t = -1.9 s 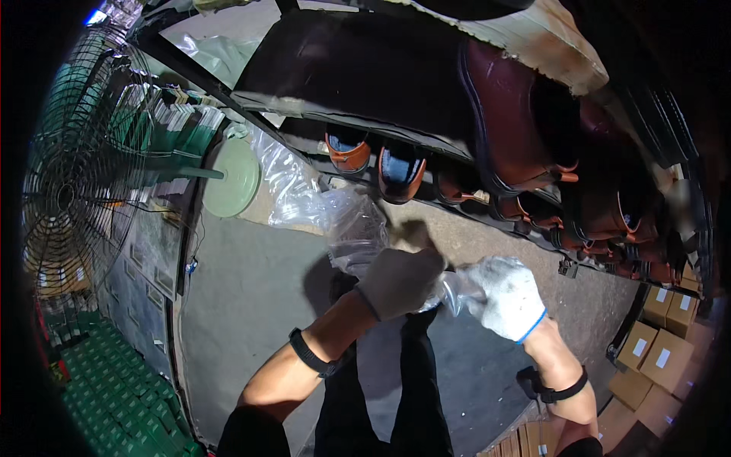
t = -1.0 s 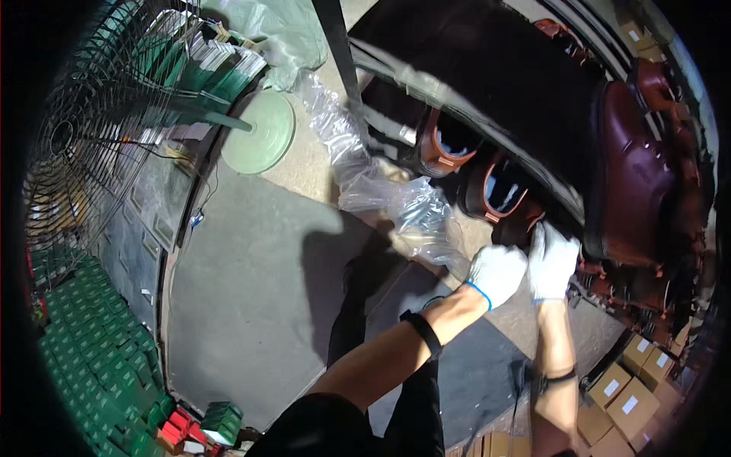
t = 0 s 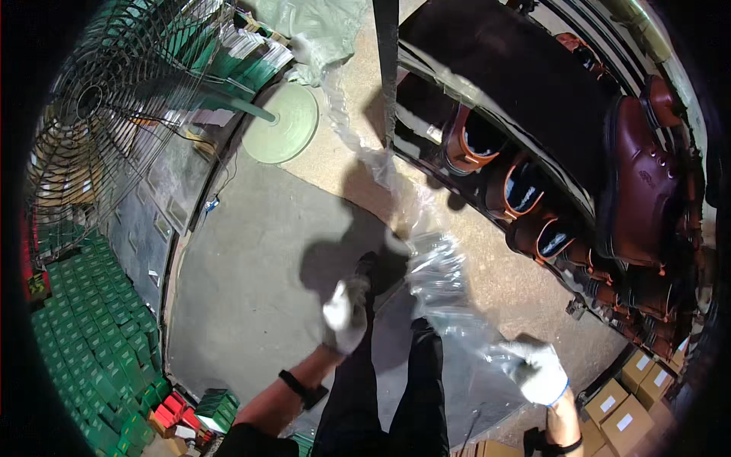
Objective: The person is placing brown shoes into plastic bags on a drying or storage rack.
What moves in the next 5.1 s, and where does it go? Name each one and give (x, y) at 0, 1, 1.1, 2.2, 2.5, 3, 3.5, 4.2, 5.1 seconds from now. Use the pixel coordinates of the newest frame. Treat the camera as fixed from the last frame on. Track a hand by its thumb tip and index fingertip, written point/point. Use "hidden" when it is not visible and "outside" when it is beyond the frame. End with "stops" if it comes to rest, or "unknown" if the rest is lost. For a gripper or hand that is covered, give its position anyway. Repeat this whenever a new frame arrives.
long strip of clear plastic air bags: (432, 257) (513, 315) (517, 321) (533, 304) (517, 325) (502, 294) (483, 259) (476, 225) (502, 309)
clear plastic air bag: hidden hidden hidden hidden hidden (546, 403) (594, 353) (581, 259) hidden
left hand: (363, 307)/(367, 295) (536, 398)/(556, 354) (537, 395)/(555, 357) (525, 426)/(535, 419) (504, 427)/(509, 421) (553, 391)/(548, 380) (550, 303)/(553, 288) (560, 292)/(562, 288) (549, 333)/(548, 324)
right hand: (509, 368)/(497, 350) (547, 417)/(549, 413) (550, 418)/(553, 413) (519, 420)/(508, 409) (530, 430)/(526, 413) (564, 392)/(557, 389) (607, 357)/(608, 350) (587, 261)/(594, 244) (576, 346)/(579, 341)

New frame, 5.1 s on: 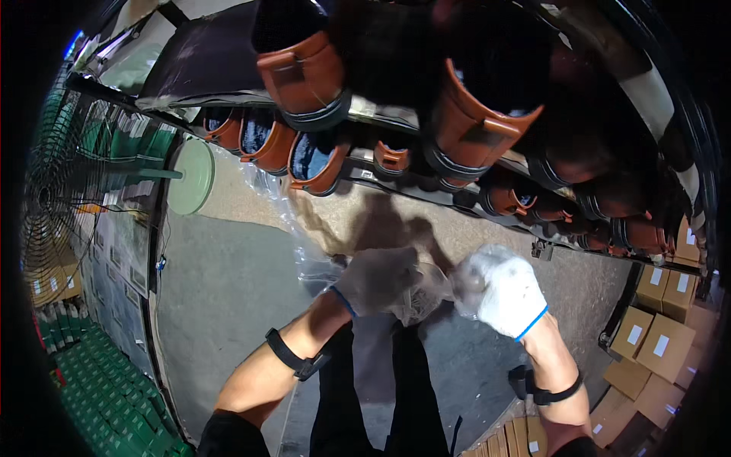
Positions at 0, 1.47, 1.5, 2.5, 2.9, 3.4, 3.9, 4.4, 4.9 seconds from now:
long strip of clear plastic air bags: (311, 257) (387, 229) (384, 233) (395, 215) (427, 235) (445, 227) (416, 242) (488, 236) (484, 230)
clear plastic air bag: hidden hidden hidden hidden (526, 254) (583, 251) (553, 227) hidden hidden
clear plastic air bag: hidden hidden hidden hidden hidden hidden hidden (573, 266) (610, 266)
left hand: (420, 274)/(416, 263) (456, 266)/(455, 257) (457, 266)/(457, 257) (504, 244)/(501, 242) (506, 265)/(502, 247) (562, 228)/(557, 214) (534, 267)/(528, 267) (549, 266)/(546, 260) (575, 246)/(569, 244)
right hand: (472, 281)/(472, 271) (517, 262)/(516, 253) (518, 276)/(516, 267) (512, 199)/(517, 199) (536, 264)/(535, 243) (607, 266)/(606, 249) (565, 235)/(567, 222) (576, 263)/(583, 240) (629, 280)/(628, 267)

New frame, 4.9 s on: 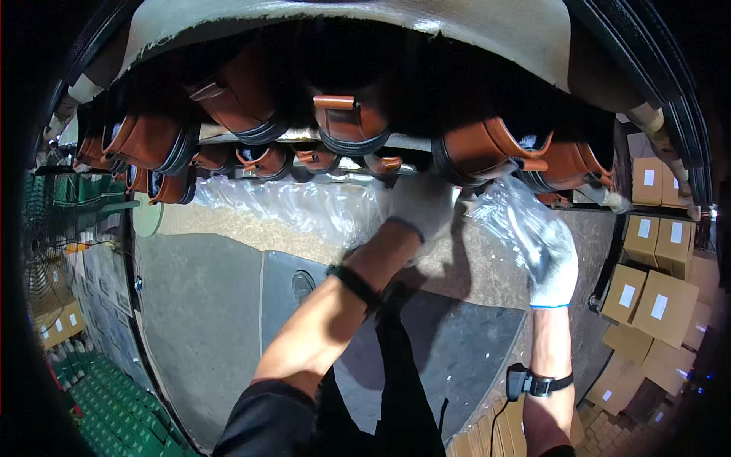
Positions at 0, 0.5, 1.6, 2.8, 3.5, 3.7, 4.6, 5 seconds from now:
long strip of clear plastic air bags: (308, 206) (292, 224) (345, 214) (412, 242) (419, 242) (391, 259) (221, 421) (165, 439)
wheeled shoe rack with padded shelves: (343, 109) (343, 109) (343, 109) (343, 109) (343, 109) (343, 109) (343, 109) (122, 365)
clear plastic air bag: (511, 219) (429, 194) hidden hidden hidden hidden hidden hidden
left hand: (448, 202)/(440, 200) (428, 242)/(430, 235) (487, 223)/(482, 211) (518, 213)/(513, 210) (531, 254)/(528, 244) (504, 255)/(495, 251) (195, 430)/(200, 424) (147, 445)/(146, 443)
right hand: (545, 235)/(546, 218) (438, 200)/(440, 190) (526, 195)/(525, 193) (582, 288)/(581, 283) (540, 226)/(540, 227) (515, 236)/(514, 230) (298, 408)/(308, 388) (43, 253)/(50, 241)

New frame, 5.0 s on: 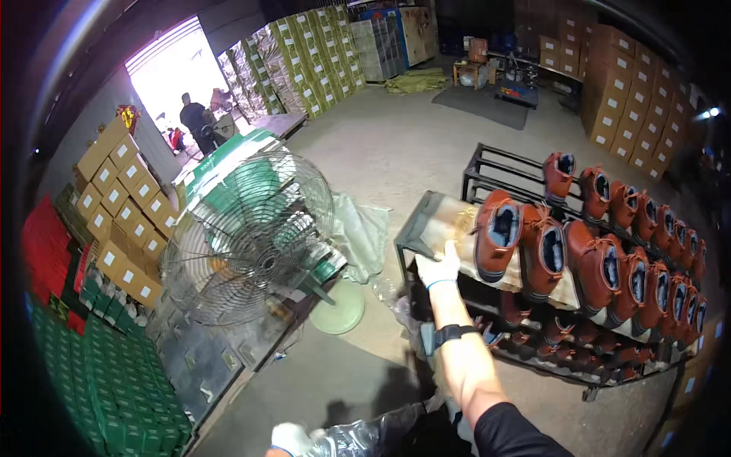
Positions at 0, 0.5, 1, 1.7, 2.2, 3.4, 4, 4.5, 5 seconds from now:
long strip of clear plastic air bags: (371, 432) (330, 376) (348, 272) (446, 264) (504, 304) (534, 274) (559, 243) (577, 174) (542, 141)
wheeled shoe rack with padded shelves: (548, 308) (542, 306) (522, 321) (502, 333) (508, 357) (470, 419) (617, 317) hidden hidden
clear plastic air bag: hidden hidden hidden hidden hidden hidden hidden (603, 179) (566, 112)
left hand: (319, 433)/(307, 432) (194, 416)/(191, 412) (302, 286)/(298, 282) (492, 263)/(495, 265) (523, 344)/(528, 357) (560, 310)/(556, 315) (590, 249)/(588, 250) (590, 178)/(590, 180) (554, 127)/(551, 125)
right hand: (450, 239)/(437, 239) (465, 264)/(456, 257) (499, 347)/(493, 350) (354, 456)/outside (253, 350)/(240, 347) (295, 296)/(291, 289) (572, 271)/(575, 294) (609, 172)/(609, 168) (572, 108)/(569, 108)

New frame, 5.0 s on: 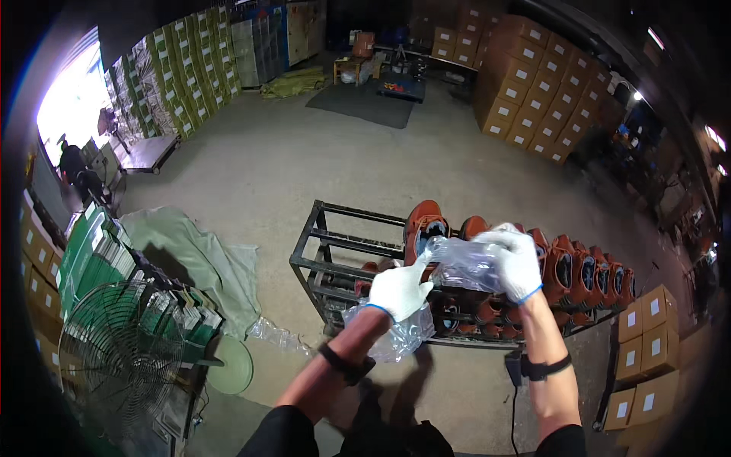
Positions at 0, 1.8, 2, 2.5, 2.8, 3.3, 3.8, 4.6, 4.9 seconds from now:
long strip of clear plastic air bags: (383, 337) (442, 357) (468, 370) (472, 372) (451, 350) (472, 354) (522, 367) (467, 369) (519, 388)
clear plastic air bag: hidden hidden hidden (599, 318) (534, 282) hidden hidden hidden hidden
left hand: (425, 287)/(419, 275) (470, 318)/(465, 313) (491, 319)/(481, 293) (517, 324)/(512, 319) (533, 320)/(525, 314) (533, 317)/(526, 304) (552, 324)/(548, 325) (572, 323)/(565, 304) (578, 368)/(574, 362)
right hand: (485, 252)/(476, 245) (467, 285)/(468, 278) (491, 330)/(499, 298) (613, 306)/(609, 303) (539, 272)/(536, 272) (539, 315)/(541, 291) (624, 321)/(618, 317) (581, 319)/(582, 298) (603, 355)/(601, 349)

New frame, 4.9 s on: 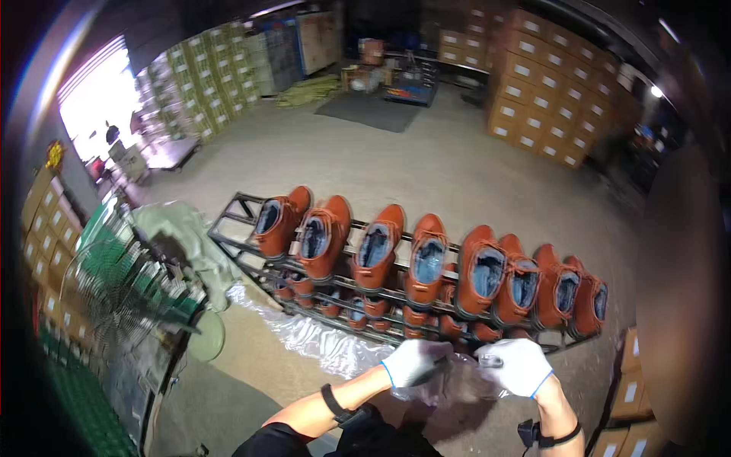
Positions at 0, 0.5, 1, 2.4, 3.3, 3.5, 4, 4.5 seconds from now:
long strip of clear plastic air bags: (343, 352) (370, 320) (388, 333) (464, 371) (460, 351) (505, 363) (509, 380) (549, 364)
clear plastic air bag: hidden hidden hidden hidden hidden hidden (636, 327) (586, 292)
left hand: (451, 365)/(450, 357) (490, 315)/(490, 308) (482, 325)/(484, 290) (513, 383)/(508, 377) (563, 330)/(557, 323) (579, 339)/(570, 308) (576, 339)/(570, 336) (584, 336)/(579, 330)
right hand: (492, 358)/(490, 348) (503, 267)/(504, 266) (482, 323)/(487, 295) (544, 363)/(546, 347) (569, 303)/(565, 299) (571, 353)/(578, 331) (651, 323)/(647, 318) (577, 313)/(576, 310)

